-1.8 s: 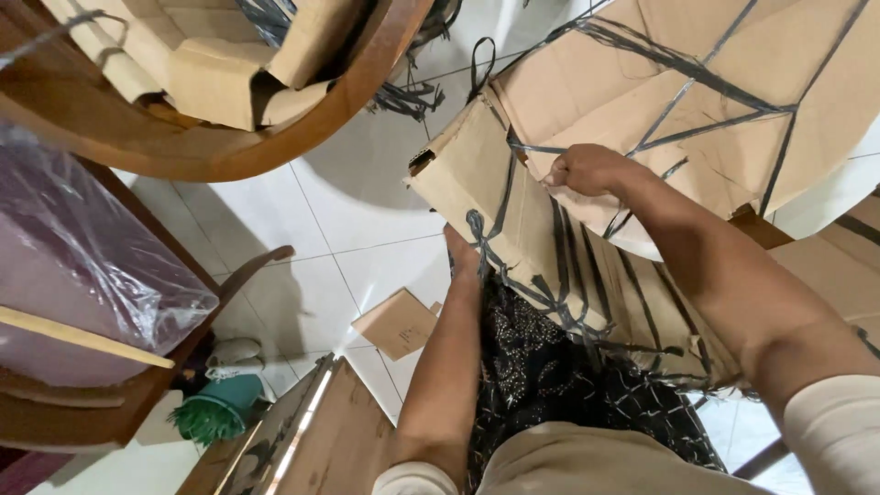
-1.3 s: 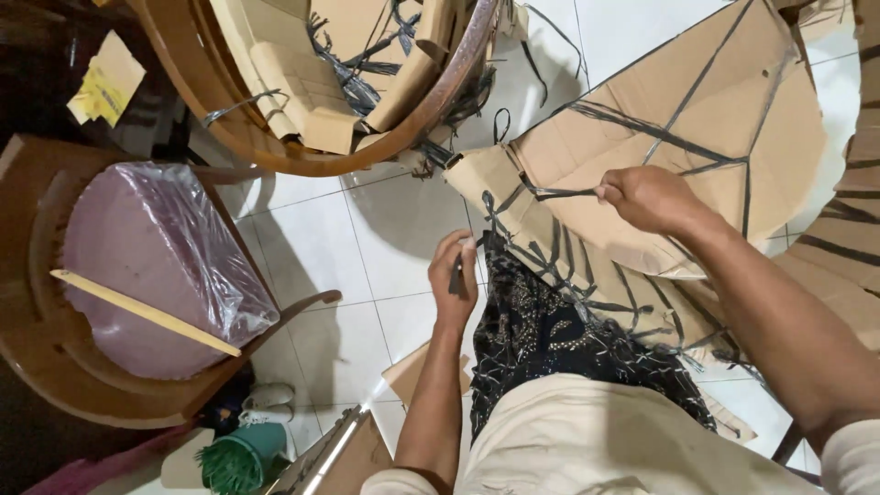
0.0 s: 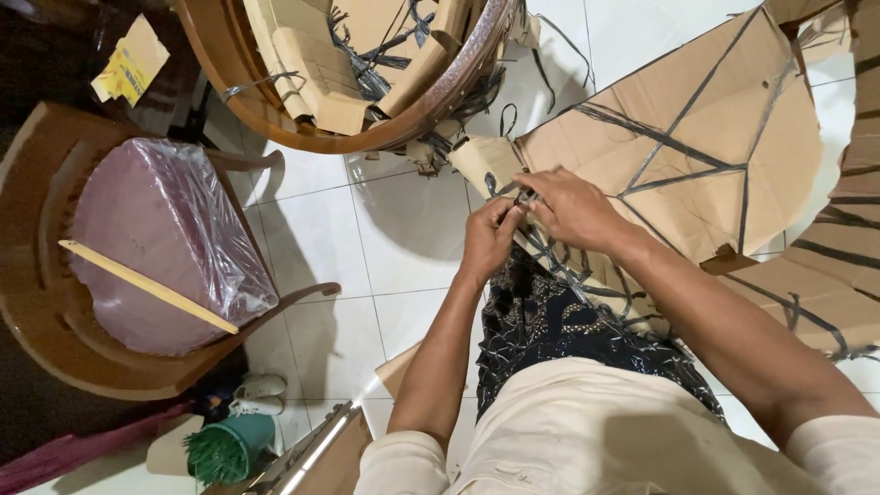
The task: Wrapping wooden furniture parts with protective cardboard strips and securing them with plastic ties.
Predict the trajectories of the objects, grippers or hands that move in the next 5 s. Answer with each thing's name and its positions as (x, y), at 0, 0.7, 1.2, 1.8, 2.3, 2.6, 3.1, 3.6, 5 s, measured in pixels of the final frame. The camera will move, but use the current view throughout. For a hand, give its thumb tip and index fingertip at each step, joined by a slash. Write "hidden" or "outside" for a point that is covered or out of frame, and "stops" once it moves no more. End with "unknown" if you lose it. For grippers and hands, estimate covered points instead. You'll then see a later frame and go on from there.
black plastic tie: (523, 198) (509, 215) (503, 202) (504, 204) (502, 200) (504, 212) (514, 213) (520, 214) (531, 192)
left hand: (521, 205)/(528, 210) (498, 199)/(507, 209) (488, 195)/(500, 196) (498, 200)/(510, 212) (486, 191)/(500, 200) (492, 193)/(504, 200) (527, 229)/(520, 230) (513, 235)/(516, 230) (537, 203)/(537, 203)
right hand: (538, 202)/(519, 175) (524, 230)/(523, 229) (523, 209)/(517, 201) (509, 213)/(510, 203) (516, 206)/(523, 200) (518, 220)/(520, 213) (505, 202)/(509, 219) (520, 198)/(533, 210) (537, 183)/(541, 187)

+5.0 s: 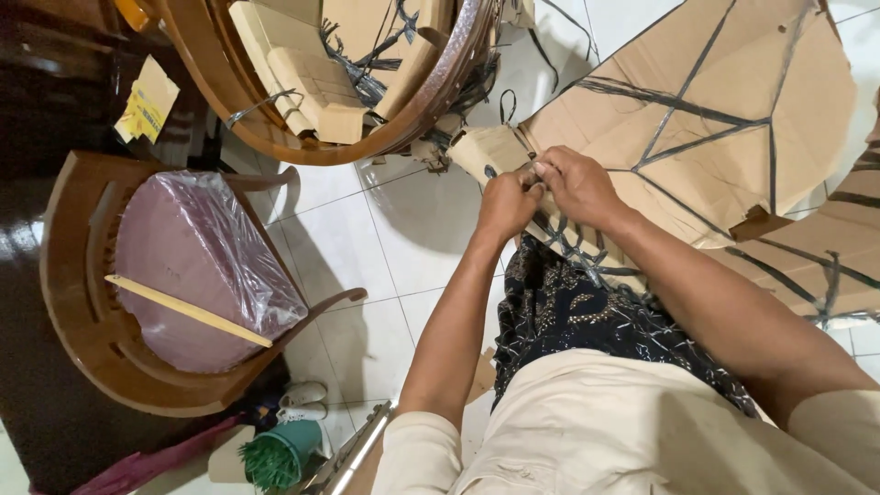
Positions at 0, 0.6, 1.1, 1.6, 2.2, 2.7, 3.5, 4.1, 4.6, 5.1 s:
black plastic tie: (533, 179) (529, 185) (527, 194) (526, 189) (528, 198) (527, 201) (527, 200) (525, 202) (521, 194) (519, 182)
left hand: (541, 190)/(543, 189) (526, 182)/(527, 189) (528, 196)/(520, 174) (522, 199)/(508, 168) (514, 218)/(506, 186) (516, 214)/(515, 201) (518, 213)/(517, 220) (504, 233)/(503, 238) (523, 212)/(509, 199) (518, 203)/(519, 200)
right hand: (537, 169)/(542, 173) (537, 194)/(528, 186) (535, 201)/(525, 193) (523, 188)/(531, 203) (535, 183)/(536, 192) (534, 179)/(535, 196) (524, 178)/(528, 190) (553, 163)/(551, 175) (545, 172)/(538, 175) (535, 186)/(537, 177)

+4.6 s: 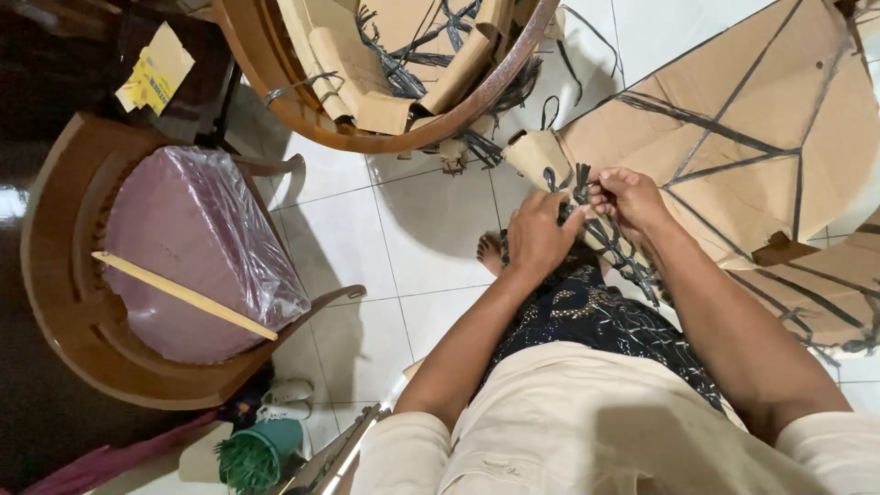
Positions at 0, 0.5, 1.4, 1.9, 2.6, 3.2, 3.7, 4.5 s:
left hand: (582, 213)/(567, 199) (579, 203)/(580, 200) (567, 209)/(577, 215) (578, 193)/(579, 197) (580, 196)/(586, 204) (584, 211)/(574, 199) (575, 214)/(569, 203) (564, 233)/(555, 210)
right hand: (602, 175)/(593, 178) (593, 188)/(592, 179) (588, 189)/(589, 195) (586, 193)/(587, 193) (585, 203)/(582, 198) (591, 207)/(583, 203) (588, 203)/(580, 206) (584, 192)/(587, 199)

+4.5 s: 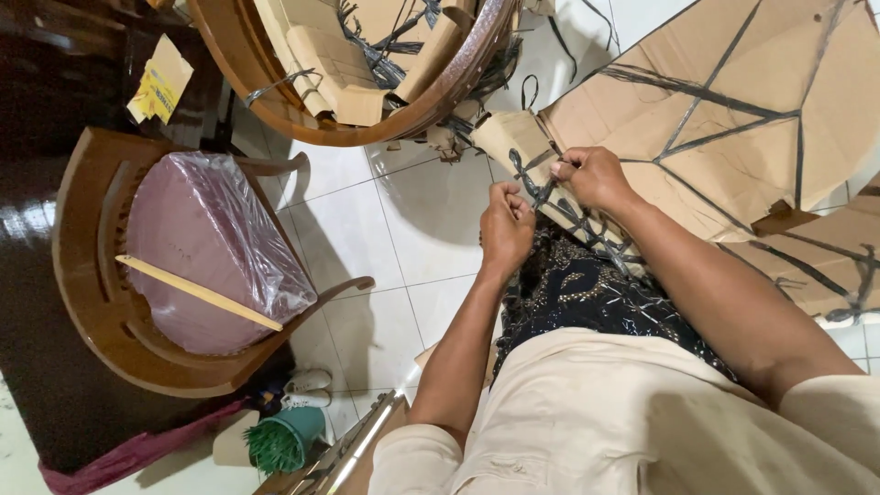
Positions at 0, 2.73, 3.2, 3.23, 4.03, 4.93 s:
curved wooden chair with cardboard-covered seat: (363, 49) (363, 49) (363, 49) (363, 49) (363, 49) (348, 22)
short grey-black plastic tie: (279, 83) (279, 83) (275, 59) (268, 65) (171, 12) hidden
left hand: (530, 216)/(520, 193) (246, 139)/(243, 131) (258, 76)/(263, 76) (243, 68)/(251, 70) (144, 37)/(149, 44) (276, 41)/(268, 13)
right hand: (550, 174)/(554, 180) (219, 42)/(206, 35) (287, 82)/(286, 64) (290, 80)/(290, 63) outside (383, 54)/(417, 43)

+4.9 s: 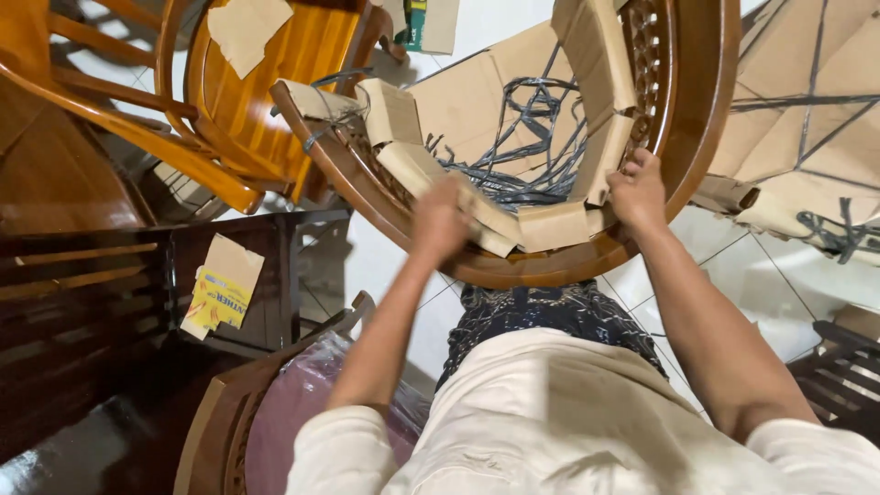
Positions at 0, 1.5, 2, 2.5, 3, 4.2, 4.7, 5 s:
cardboard-wrapped chair bound with black ties: (804, 144) (804, 144) (804, 144) outside outside outside stops
curved wooden chair with cardboard-covered seat: (516, 158) (511, 148) (550, 141) stops
large creased cardboard sheet with flaps: (605, 117) (605, 117) (605, 117) (605, 117) (605, 117) (605, 117) (605, 117) (621, 108)
left hand: (463, 204)/(450, 180) (473, 280)/(470, 272) (689, 238)/(663, 245) (793, 205)/(788, 216) (765, 207)/(759, 204) (848, 212)/(796, 209) (668, 269)/(653, 254) (648, 216)/(629, 193)
right hand: (609, 176)/(635, 153) (782, 206)/(786, 177) outside outside outside unknown

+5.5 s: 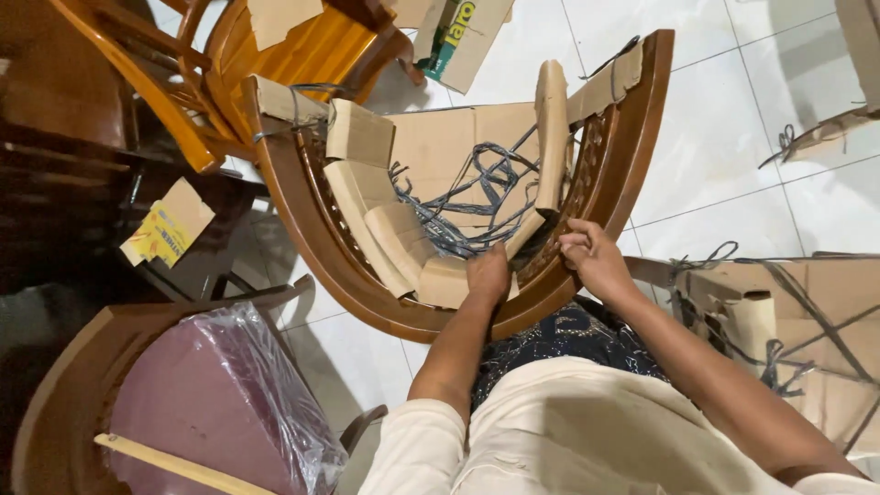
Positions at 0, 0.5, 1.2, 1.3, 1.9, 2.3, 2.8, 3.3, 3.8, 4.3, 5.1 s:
large creased cardboard sheet with flaps: (543, 206) (547, 212) (605, 210) (595, 211) (591, 220) (594, 222) (593, 222) (591, 224) (598, 221) (609, 185) (603, 189)
left hand: (510, 269)/(499, 247) (505, 277)/(502, 270) (523, 296)/(547, 278) (540, 304)/(549, 284) (550, 320)/(541, 280) (480, 312)/(473, 297) (515, 345)/(506, 304) (550, 329)/(533, 278) (572, 309)/(558, 275) (562, 293)/(553, 273) (569, 301)/(551, 271)
right hand: (566, 250)/(572, 224) (557, 167)/(580, 177) (670, 201)/(662, 206) (655, 201)/(651, 204) (568, 258)/(628, 230) (571, 257)/(629, 230) (572, 257)/(627, 232) (570, 255)/(625, 231) (617, 225)/(625, 204) (521, 191)/(520, 192) (512, 214)/(506, 208)

